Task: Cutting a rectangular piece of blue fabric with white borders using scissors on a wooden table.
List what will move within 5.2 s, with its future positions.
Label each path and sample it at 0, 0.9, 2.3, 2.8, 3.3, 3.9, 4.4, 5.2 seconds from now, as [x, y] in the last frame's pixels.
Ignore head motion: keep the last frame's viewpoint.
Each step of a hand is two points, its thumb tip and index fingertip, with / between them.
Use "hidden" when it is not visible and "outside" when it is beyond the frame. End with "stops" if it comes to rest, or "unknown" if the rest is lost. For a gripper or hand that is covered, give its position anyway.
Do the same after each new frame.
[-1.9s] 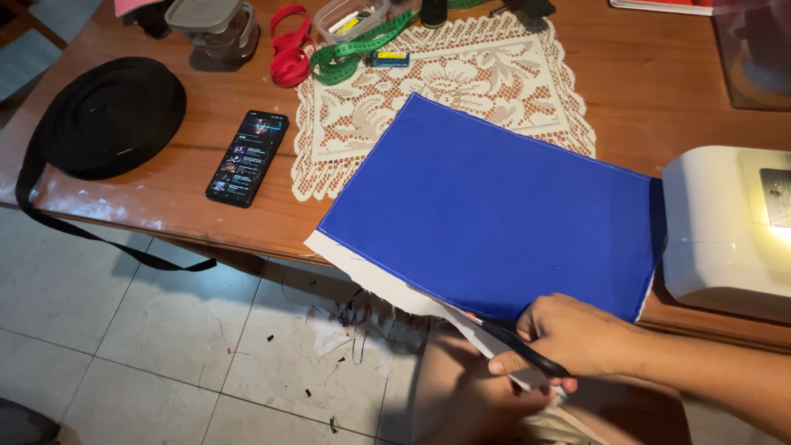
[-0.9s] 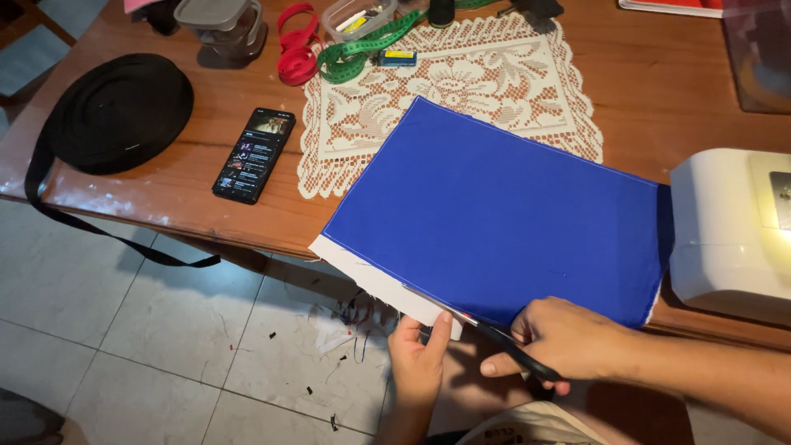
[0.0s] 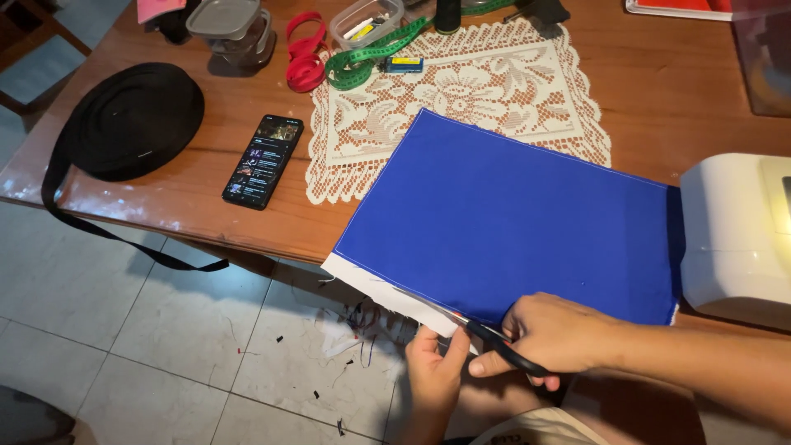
black and red scissors: [475, 328] [451, 322] [425, 312] [419, 305] [410, 299] [401, 295] [386, 292] [521, 125]
white fabric strip: [391, 298] [388, 304] [391, 307] [398, 307] [398, 307] [403, 307] [429, 322] [320, 322]
left hand: [462, 328]/[463, 316] [467, 330]/[473, 332] [477, 329]/[487, 356] [482, 333]/[489, 351] [477, 335]/[489, 339] [483, 334]/[484, 335] [488, 340]/[486, 344] [396, 294]/[375, 259]
right hand: [468, 375]/[522, 374] [444, 372]/[502, 368] [416, 360]/[480, 354] [415, 346]/[476, 346] [409, 339]/[466, 336] [399, 331]/[454, 321] [389, 332]/[440, 320] [552, 138]/[555, 133]

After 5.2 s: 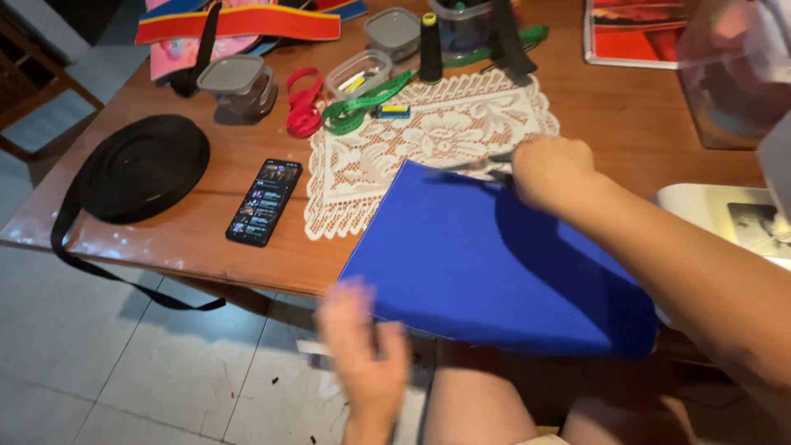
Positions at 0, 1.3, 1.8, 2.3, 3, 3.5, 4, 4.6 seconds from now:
blue fabric rectangle: [488, 262] [471, 243] [483, 260] [509, 262] [497, 261] stops
black and red scissors: [497, 162] [524, 127] stops
blue lighter: [393, 111] [382, 115] [441, 102] [613, 318] [523, 410] [370, 354] [350, 345] [351, 344]
left hand: [388, 321]/[366, 288] [549, 293]/[537, 240] [543, 301]/[531, 257] [403, 287]/[385, 245] [333, 227]/[334, 215] [318, 200]/[316, 212] [317, 202]/[315, 219] [317, 204]/[315, 219]
right hand: [525, 173]/[528, 168] [400, 123]/[406, 123] [444, 138]/[444, 123] [577, 331]/[575, 304] [510, 417]/[494, 392] [354, 327]/[363, 363] [352, 319]/[351, 353] [352, 320]/[351, 352]

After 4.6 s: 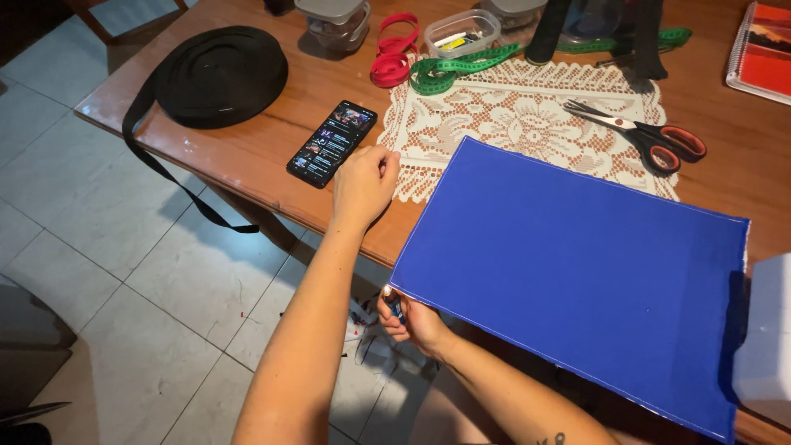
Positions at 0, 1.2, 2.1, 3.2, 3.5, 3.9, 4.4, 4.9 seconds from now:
blue lighter: [395, 305] [403, 310] [413, 315] [431, 322] [437, 325] [442, 326] [453, 331] [467, 339]
right hand: [393, 282]/[384, 312] [406, 282]/[390, 314] [418, 287]/[402, 319] [438, 294]/[418, 327] [447, 295]/[423, 330] [450, 298]/[429, 333] [461, 304]/[440, 337] [469, 316]/[460, 352]

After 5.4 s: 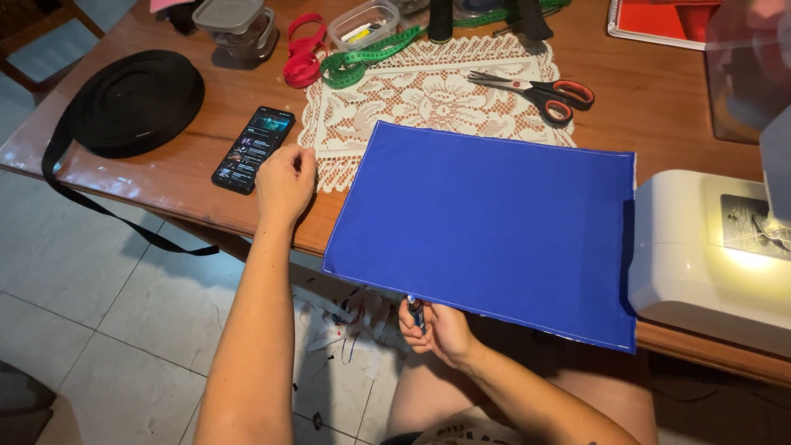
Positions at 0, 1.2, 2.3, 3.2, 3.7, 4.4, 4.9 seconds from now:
blue lighter: [417, 313] [437, 318] [458, 325] [475, 330] [483, 334] [495, 336] [511, 341]
right hand: [417, 290]/[412, 326] [437, 297]/[433, 332] [460, 304]/[455, 339] [479, 310]/[472, 344] [485, 314]/[480, 346] [498, 319]/[493, 351] [515, 323]/[508, 354]

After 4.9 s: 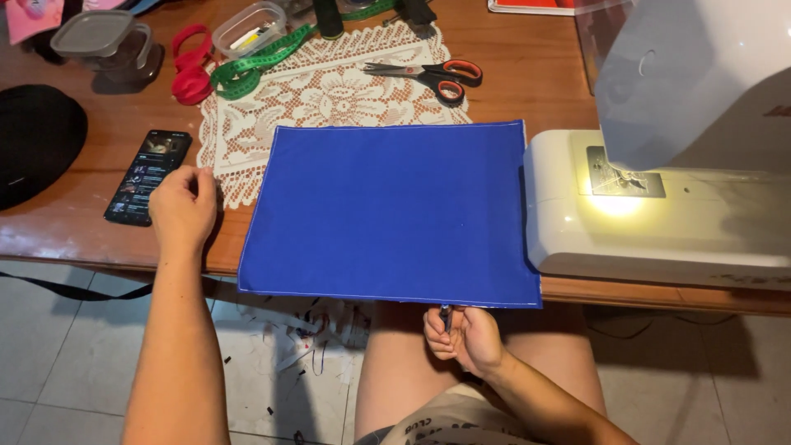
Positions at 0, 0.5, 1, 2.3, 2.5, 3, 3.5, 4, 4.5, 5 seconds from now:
blue lighter: [446, 318] [458, 319] [466, 320] [488, 322] [492, 322] [506, 322] [519, 322] [514, 321] [499, 322] [487, 322]
right hand: [448, 300]/[445, 331] [460, 303]/[457, 332] [468, 307]/[465, 334] [492, 308]/[486, 337] [495, 310]/[491, 338] [513, 307]/[504, 338] [525, 311]/[518, 339] [522, 311]/[512, 338] [503, 307]/[497, 338] [490, 309]/[484, 336]

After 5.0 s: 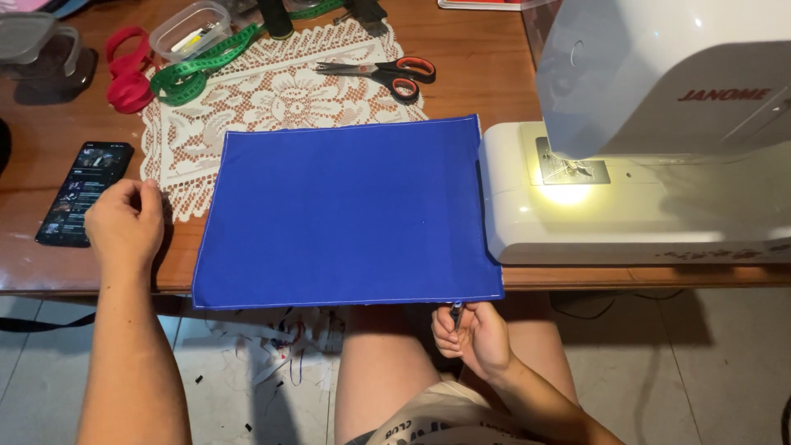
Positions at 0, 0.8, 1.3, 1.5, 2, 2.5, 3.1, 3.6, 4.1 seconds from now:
blue fabric rectangle: [349, 210] [349, 210] [349, 210] [349, 210] [349, 210] [354, 212] [318, 197] [353, 191] [356, 184]
blue lighter: [457, 315] [445, 315] [436, 314] [433, 314] [420, 315] [392, 345] [412, 327] [424, 332] [427, 335]
left hand: [147, 183]/[153, 202] [149, 181]/[156, 199] [150, 181]/[155, 199] [150, 179]/[156, 200] [152, 180]/[155, 199] [363, 238]/[381, 200] [377, 199]/[367, 156] [407, 149]/[394, 114] [361, 180]/[360, 137]
right hand: [459, 302]/[455, 330] [448, 304]/[445, 327] [438, 301]/[435, 327] [435, 300]/[432, 326] [422, 300]/[418, 328] [381, 361]/[390, 359] [408, 340]/[410, 344] [409, 342]/[422, 347] [421, 340]/[425, 351]

